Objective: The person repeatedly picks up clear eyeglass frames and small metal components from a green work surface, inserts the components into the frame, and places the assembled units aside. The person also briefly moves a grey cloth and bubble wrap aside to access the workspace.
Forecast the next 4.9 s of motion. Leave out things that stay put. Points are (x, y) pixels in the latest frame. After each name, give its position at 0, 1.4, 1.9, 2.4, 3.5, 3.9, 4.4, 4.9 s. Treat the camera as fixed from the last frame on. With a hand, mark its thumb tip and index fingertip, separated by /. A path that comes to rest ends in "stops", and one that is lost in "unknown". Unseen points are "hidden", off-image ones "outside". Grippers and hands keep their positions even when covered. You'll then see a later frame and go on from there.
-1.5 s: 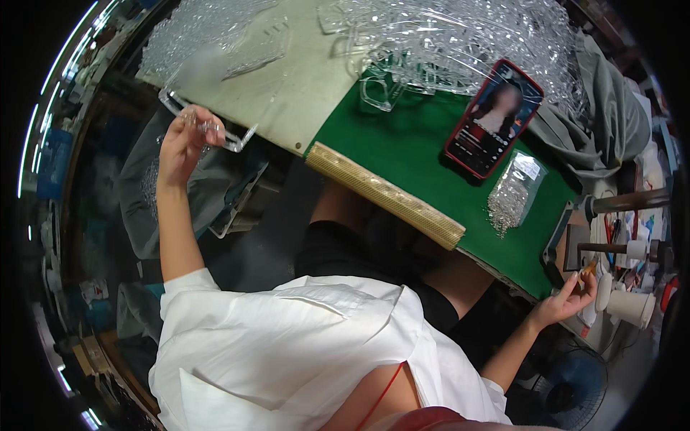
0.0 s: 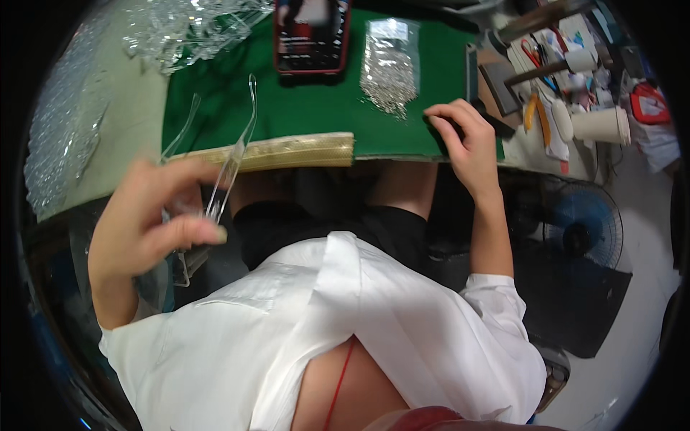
clear eyeglass frame: (201, 196) (322, 179) (429, 154) (449, 156) (449, 153) (451, 154) (454, 151) (512, 105)
left hand: (226, 239)/(222, 190) (344, 234)/(358, 133) (432, 186)/(447, 111) (445, 180)/(467, 114) (448, 181)/(465, 113) (455, 184)/(470, 109) (461, 181)/(473, 103) (504, 121)/(512, 76)
right hand: (437, 122)/(435, 116) (416, 118)/(423, 116) (481, 123)/(479, 127) (467, 151)/(480, 140) (470, 146)/(478, 133) (476, 147)/(485, 137) (478, 156)/(489, 132) (549, 121)/(523, 81)

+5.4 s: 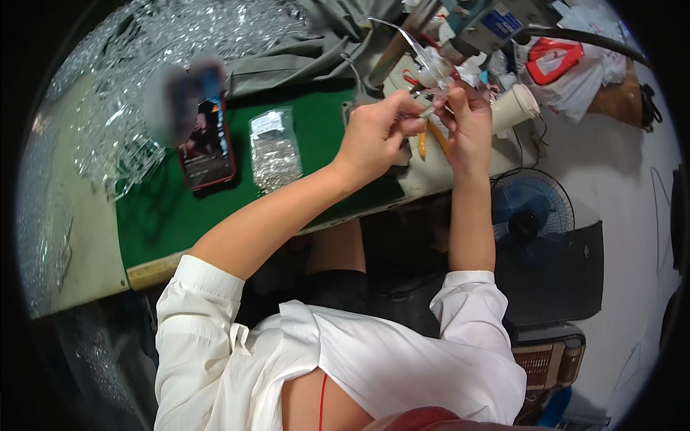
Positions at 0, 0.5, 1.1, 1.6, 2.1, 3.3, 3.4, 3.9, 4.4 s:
clear eyeglass frame: (423, 86) (435, 84) (413, 93) (138, 275) (155, 258) (325, 226) (323, 227) (328, 222) (328, 222)
left hand: (412, 121)/(413, 112) (421, 106)/(421, 100) (400, 116)/(408, 99) (119, 241)/(111, 206) (141, 278)/(166, 189) (337, 243)/(323, 169) (339, 244)/(325, 168) (341, 237)/(328, 169) (340, 235)/(323, 167)
right hand: (455, 85)/(442, 89) (581, 66)/(571, 47) (568, 65)/(566, 49) (315, 194)/(312, 188) (306, 195)/(308, 188) (317, 221)/(333, 201) (317, 221)/(332, 201) (321, 210)/(329, 197) (320, 212)/(332, 195)

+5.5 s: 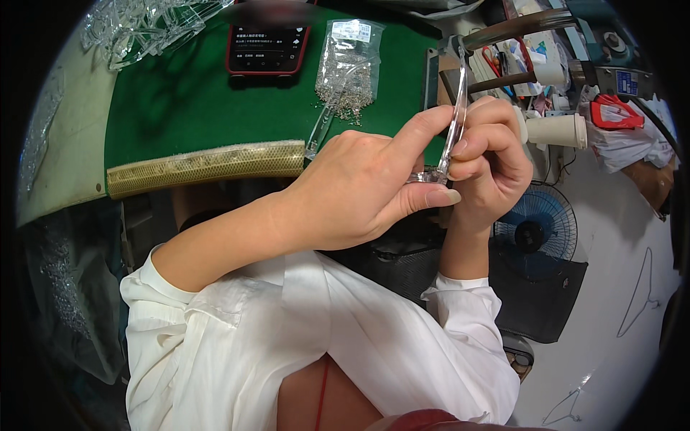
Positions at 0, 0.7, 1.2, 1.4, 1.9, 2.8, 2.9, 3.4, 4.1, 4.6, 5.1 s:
clear eyeglass frame: (426, 172) (368, 111) (381, 110) (388, 124) (371, 91) (417, 157) (416, 158) (419, 158) (495, 112) (534, 88) (531, 85)
left hand: (441, 197)/(443, 109) (430, 148)/(380, 22) (411, 149)/(395, 32) (419, 162)/(405, 55) (417, 133)/(406, 23) (441, 185)/(432, 95) (443, 186)/(434, 94) (441, 186)/(438, 94) (478, 125)/(475, 104) (521, 103)/(503, 93) (524, 95)/(504, 90)
right hand: (439, 156)/(453, 146) (393, 128)/(393, 123) (369, 126)/(375, 123) (371, 130)/(374, 126) (375, 127)/(377, 123) (451, 152)/(450, 137) (453, 150)/(449, 136) (442, 143)/(449, 133) (526, 119)/(513, 108) (557, 91)/(548, 88) unknown

